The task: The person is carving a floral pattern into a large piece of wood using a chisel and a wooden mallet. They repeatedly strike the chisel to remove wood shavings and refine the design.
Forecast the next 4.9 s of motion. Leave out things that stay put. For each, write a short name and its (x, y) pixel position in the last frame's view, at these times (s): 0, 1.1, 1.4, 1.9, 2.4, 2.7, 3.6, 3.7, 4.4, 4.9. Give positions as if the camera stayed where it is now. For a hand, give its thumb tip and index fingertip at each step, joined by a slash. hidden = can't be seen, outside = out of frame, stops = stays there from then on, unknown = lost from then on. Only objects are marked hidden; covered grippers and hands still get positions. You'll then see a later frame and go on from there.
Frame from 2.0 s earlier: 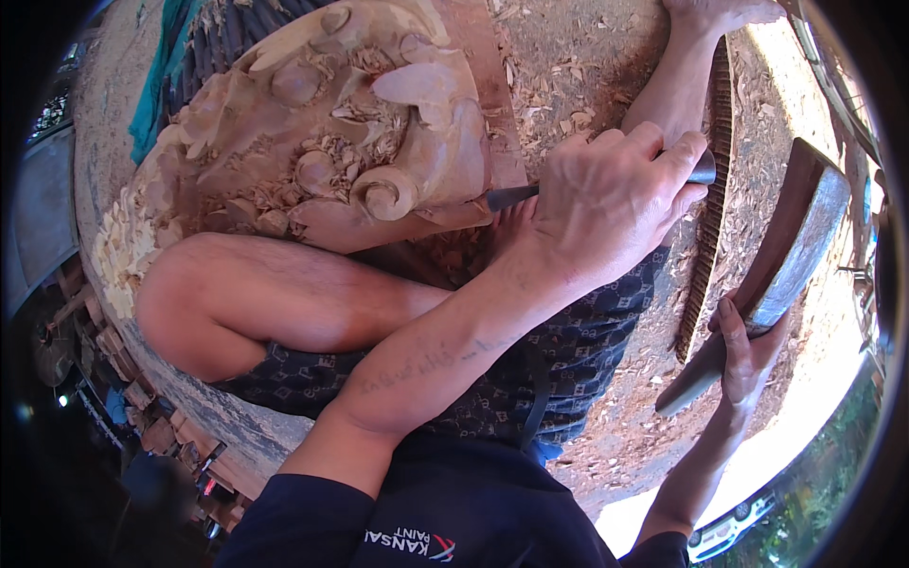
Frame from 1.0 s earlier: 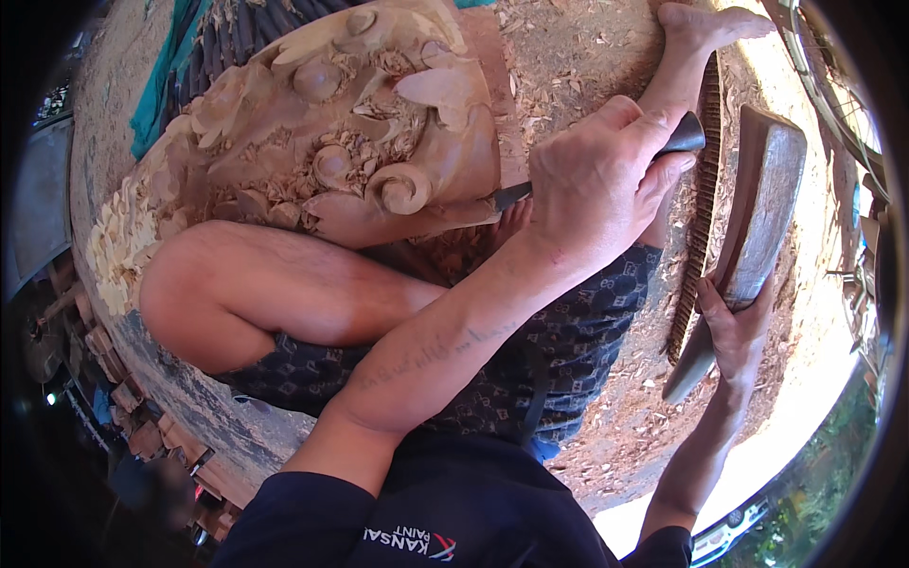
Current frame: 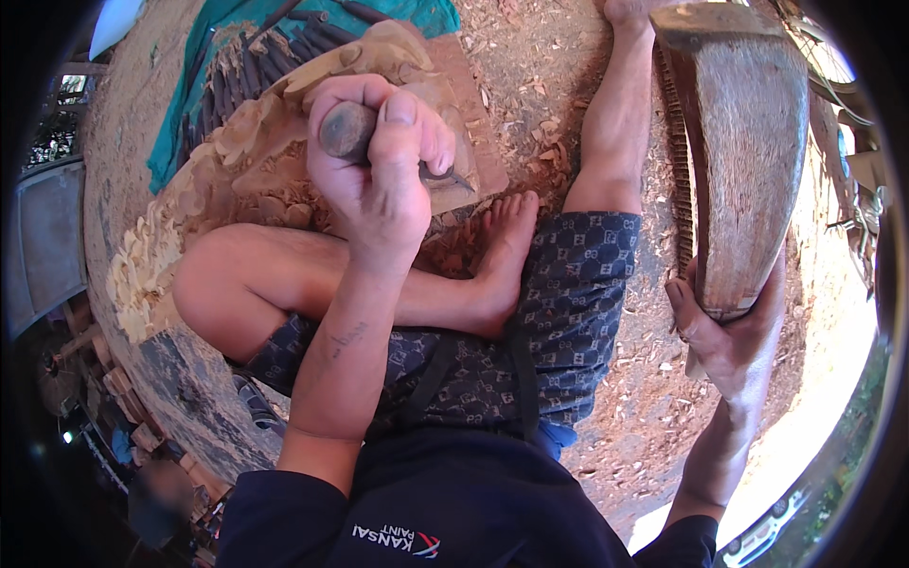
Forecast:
dark-handled chisel: (384, 145) (415, 95) (496, 261) (463, 259) (455, 250) (452, 243) (467, 254) (469, 255) (472, 250) (480, 267)
wooden mallet: (734, 192) (611, 282) (636, 285) (557, 368) (557, 380) (556, 383) (566, 397) (571, 424) (591, 371) (601, 402)
left hand: (410, 100)/(401, 107) (437, 38)/(424, 28) (524, 360)/(539, 358) (460, 336)/(457, 325) (431, 326)/(427, 317) (413, 314)/(417, 309) (434, 329)/(444, 319) (438, 333)/(448, 322) (461, 323)/(460, 318) (494, 350)/(480, 344)
right hand: (674, 285)/(745, 202) (592, 311)/(633, 255) (611, 333)/(664, 281) (585, 393)/(591, 353) (560, 379)/(510, 380) (556, 382)/(504, 375) (595, 372)/(548, 381) (585, 378)/(546, 395) (607, 353)/(581, 357) (624, 365)/(629, 369)

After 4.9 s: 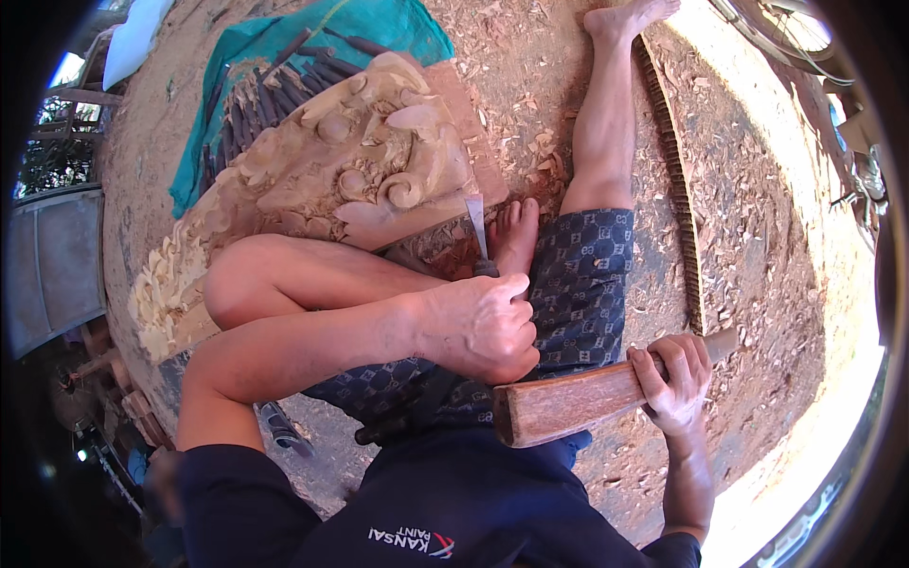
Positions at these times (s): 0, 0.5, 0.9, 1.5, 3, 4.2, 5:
dark-handled chisel: (486, 270) (504, 261) (497, 252) (508, 238) (460, 150) (501, 252) (495, 246)
wooden mallet: (611, 390) (611, 377) (631, 342) (639, 345) (782, 204) (586, 375) (616, 348)
left hand: (504, 348)/(490, 342) (532, 324)/(521, 322) (533, 313)/(521, 313) (563, 299)/(552, 296) (516, 147)/(494, 150) (526, 328)/(519, 319) (511, 328)/(510, 315)
right hand: (632, 355)/(633, 351) (636, 353)/(632, 340) (646, 324)/(628, 321) (658, 322)/(651, 309) (685, 244)/(747, 136) (602, 383)/(614, 348) (632, 329)/(620, 312)

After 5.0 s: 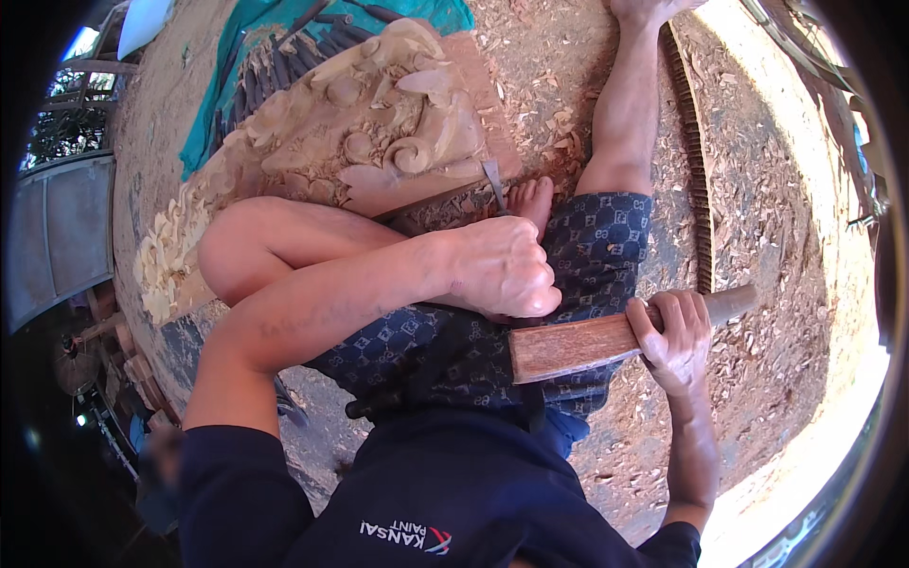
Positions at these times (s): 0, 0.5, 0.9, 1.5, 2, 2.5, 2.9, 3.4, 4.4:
dark-handled chisel: (504, 217) (496, 215) (495, 216) (529, 200) (544, 182) (561, 195) (517, 169) (414, 132) (549, 32)
wooden mallet: (622, 335) (606, 345) (585, 367) (630, 311) (697, 300) (653, 282) (648, 251) (635, 258) (629, 253)
left hand: (516, 304)/(515, 289) (484, 307)/(496, 290) (474, 305)/(489, 290) (586, 271)/(577, 261) (612, 218)/(605, 214) (624, 209)/(596, 204) (656, 225)/(604, 227) (507, 150)/(527, 120) (577, 31)/(569, 30)
right hand: (641, 318)/(630, 298) (627, 327)/(618, 312) (611, 341)/(603, 324) (632, 325)/(655, 291) (633, 322)/(662, 294) (613, 309)/(649, 273) (613, 302)/(644, 271) (614, 291)/(645, 258) (609, 282)/(639, 248)

